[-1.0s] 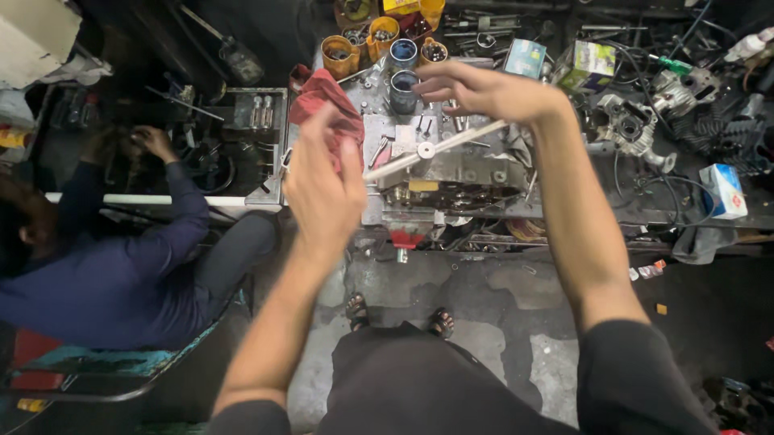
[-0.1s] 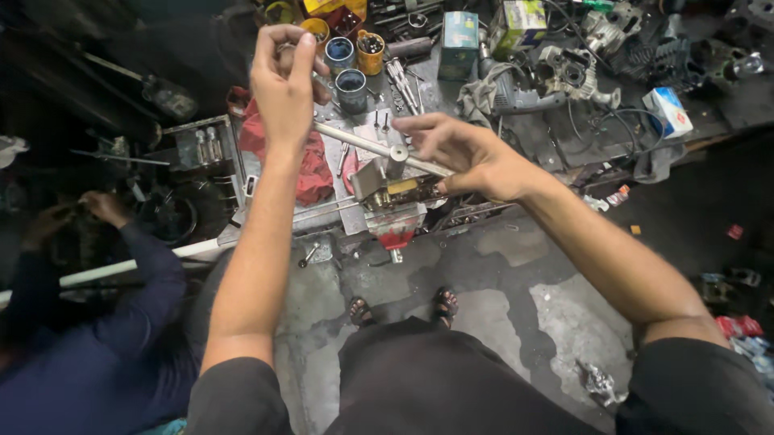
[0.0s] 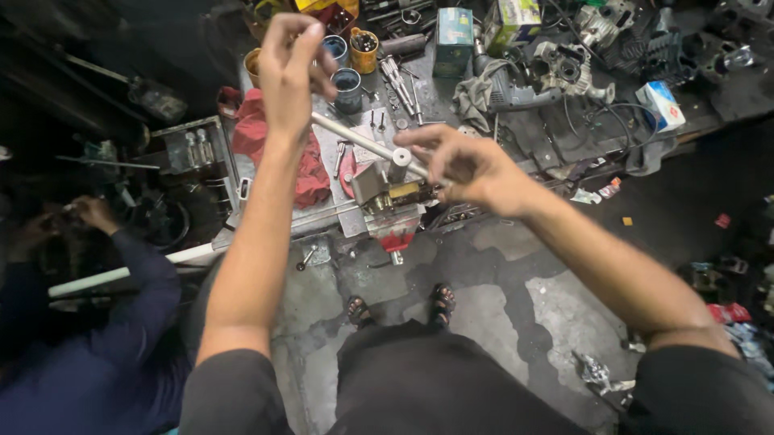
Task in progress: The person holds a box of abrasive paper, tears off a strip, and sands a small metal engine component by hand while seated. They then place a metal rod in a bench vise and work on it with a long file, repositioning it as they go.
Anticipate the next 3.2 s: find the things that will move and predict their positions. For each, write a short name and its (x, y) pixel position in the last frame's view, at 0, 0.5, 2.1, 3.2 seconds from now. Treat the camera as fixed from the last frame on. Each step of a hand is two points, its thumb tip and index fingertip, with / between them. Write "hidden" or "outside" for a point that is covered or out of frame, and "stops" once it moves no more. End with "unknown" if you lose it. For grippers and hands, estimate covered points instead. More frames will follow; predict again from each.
long silver T-handle tap wrench: (398, 156) (402, 159) (385, 140) (397, 147)
left hand: (320, 27)/(326, 29) (402, 114)/(382, 103) (402, 145)/(371, 148) (413, 145)/(389, 150)
right hand: (439, 201)/(437, 180) (429, 200)/(423, 162) unknown

